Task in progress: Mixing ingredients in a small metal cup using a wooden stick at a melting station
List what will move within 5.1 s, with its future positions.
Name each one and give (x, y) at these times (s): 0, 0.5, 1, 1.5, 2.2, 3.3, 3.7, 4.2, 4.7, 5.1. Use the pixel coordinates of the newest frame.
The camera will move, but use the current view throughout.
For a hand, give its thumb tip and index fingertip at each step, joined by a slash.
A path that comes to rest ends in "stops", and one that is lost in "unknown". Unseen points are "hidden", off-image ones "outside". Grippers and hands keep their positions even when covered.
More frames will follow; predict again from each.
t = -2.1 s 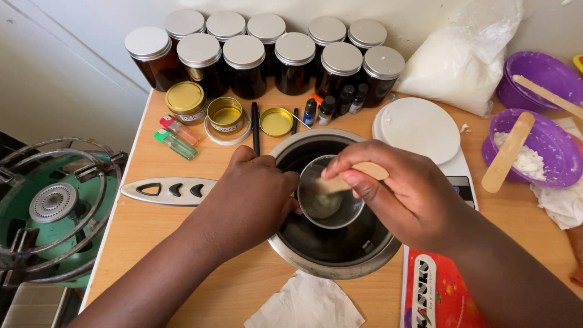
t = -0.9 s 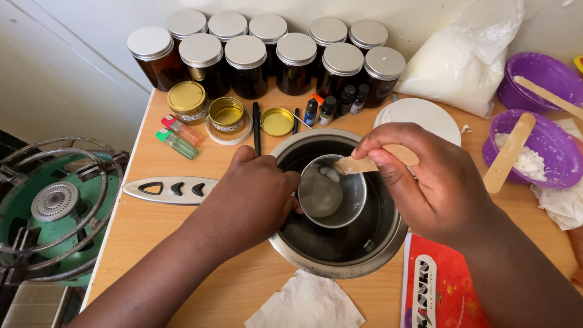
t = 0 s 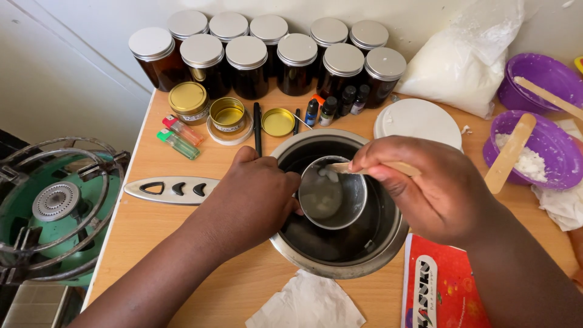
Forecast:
wooden stirring stick: (373, 168) (361, 170) (349, 187) (358, 176) (350, 186) (366, 164) (374, 159) (369, 160) (393, 149) (409, 138)
right hand: (378, 172)/(359, 164) (364, 176)/(355, 162) (355, 183)/(337, 178) (364, 169)/(346, 166) (356, 184)/(336, 180) (375, 148)/(364, 143) (380, 144)/(370, 141) (375, 141)/(367, 144) (408, 125)/(399, 123) (431, 111)/(426, 109)

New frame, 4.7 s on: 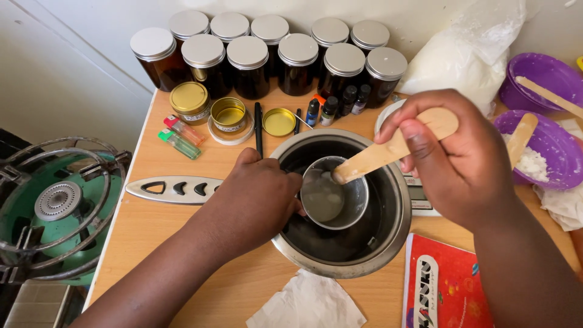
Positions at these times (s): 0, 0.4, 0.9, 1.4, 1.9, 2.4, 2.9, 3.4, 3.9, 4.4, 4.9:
wooden stirring stick: (394, 148) (410, 138) (459, 115) (391, 134) (449, 101) (429, 126) (437, 158) (405, 139) (411, 158) (398, 142) (383, 145)
right hand: (408, 124)/(399, 122) (432, 110)/(426, 108) (503, 73)/(500, 73) (397, 118)/(411, 114) (481, 62)/(509, 68) (459, 96)/(452, 102) (449, 133)/(449, 115) (422, 122)/(434, 114) (431, 129)/(435, 125) (420, 117)/(428, 113) (396, 138)/(397, 129)

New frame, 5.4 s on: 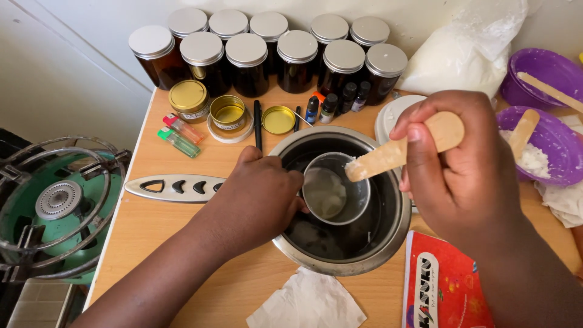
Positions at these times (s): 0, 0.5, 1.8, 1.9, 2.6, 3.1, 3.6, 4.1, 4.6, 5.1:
wooden stirring stick: (401, 150) (365, 170) (363, 181) (373, 170) (374, 145) (414, 123) (420, 123) (373, 150) (433, 123) (419, 147)
right hand: (417, 127)/(423, 123) (385, 175)/(367, 173) (380, 178)/(362, 187) (386, 171)/(366, 174) (385, 129)/(370, 124) (447, 78)/(439, 85) (473, 92)/(442, 102) (398, 143)/(400, 137) (483, 102)/(487, 88) (451, 158)/(443, 138)

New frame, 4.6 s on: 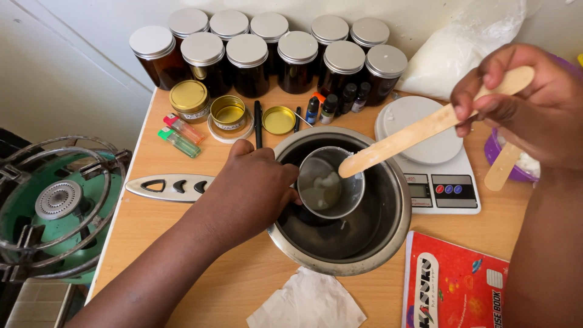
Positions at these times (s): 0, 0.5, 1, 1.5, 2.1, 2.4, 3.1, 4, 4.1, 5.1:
wooden stirring stick: (434, 123) (420, 147) (405, 162) (401, 167) (364, 161) (365, 176) (368, 161) (371, 170) (373, 163) (379, 157)
right hand: (483, 102)/(488, 88) (452, 158)/(443, 139) (428, 161)/(410, 160) (417, 149)/(401, 155) (378, 164)/(363, 152) (373, 160)/(360, 163) (380, 153)/(365, 148) (379, 156)/(365, 156) (385, 148)/(369, 148) (390, 144)/(375, 141)

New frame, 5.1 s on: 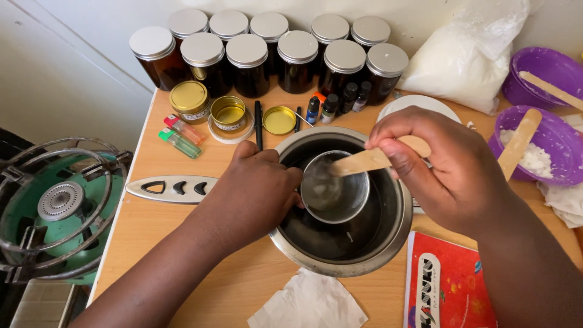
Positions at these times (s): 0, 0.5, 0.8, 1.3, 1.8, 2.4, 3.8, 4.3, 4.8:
small metal cup: (335, 187) (335, 187) (335, 189) (341, 201) (337, 196) (338, 196) (338, 197) (337, 194) (329, 185)
wooden stirring stick: (378, 158) (364, 171) (372, 164) (370, 170) (356, 183) (375, 164) (361, 190) (361, 171) (357, 144)
left hand: (295, 195)/(285, 196) (296, 194)/(285, 196) (297, 202)/(284, 199) (306, 214)/(291, 208) (299, 205)/(286, 203) (302, 209)/(290, 202) (302, 208)/(289, 203) (299, 205)/(287, 201) (294, 197)/(281, 195)
right hand: (389, 144)/(375, 142) (379, 162)/(362, 157) (383, 157)/(363, 152) (380, 158)/(360, 158) (364, 181)/(341, 176) (385, 148)/(369, 150) (370, 174)/(353, 176) (353, 175)/(348, 156) (347, 120)/(351, 132)

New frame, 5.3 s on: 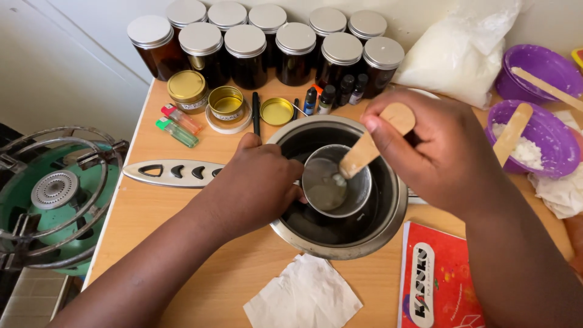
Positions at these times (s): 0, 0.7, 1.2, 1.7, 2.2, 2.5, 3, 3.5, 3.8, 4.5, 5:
wooden stirring stick: (372, 144) (360, 164) (367, 161) (361, 152) (360, 164) (377, 148) (357, 163) (363, 171) (357, 163) (378, 148) (364, 162)
left hand: (302, 194)/(287, 188) (305, 199)/(297, 197) (306, 200)/(291, 195) stops
right hand: (371, 119)/(368, 126) (359, 142)/(361, 152) (367, 143)/(367, 151) (366, 134)/(363, 141) (356, 151)/(356, 158) (380, 136)/(379, 136) (355, 157)/(350, 149) (356, 158)/(357, 164) (354, 157)/(350, 153) (378, 135)/(378, 136) (357, 165)/(351, 154)

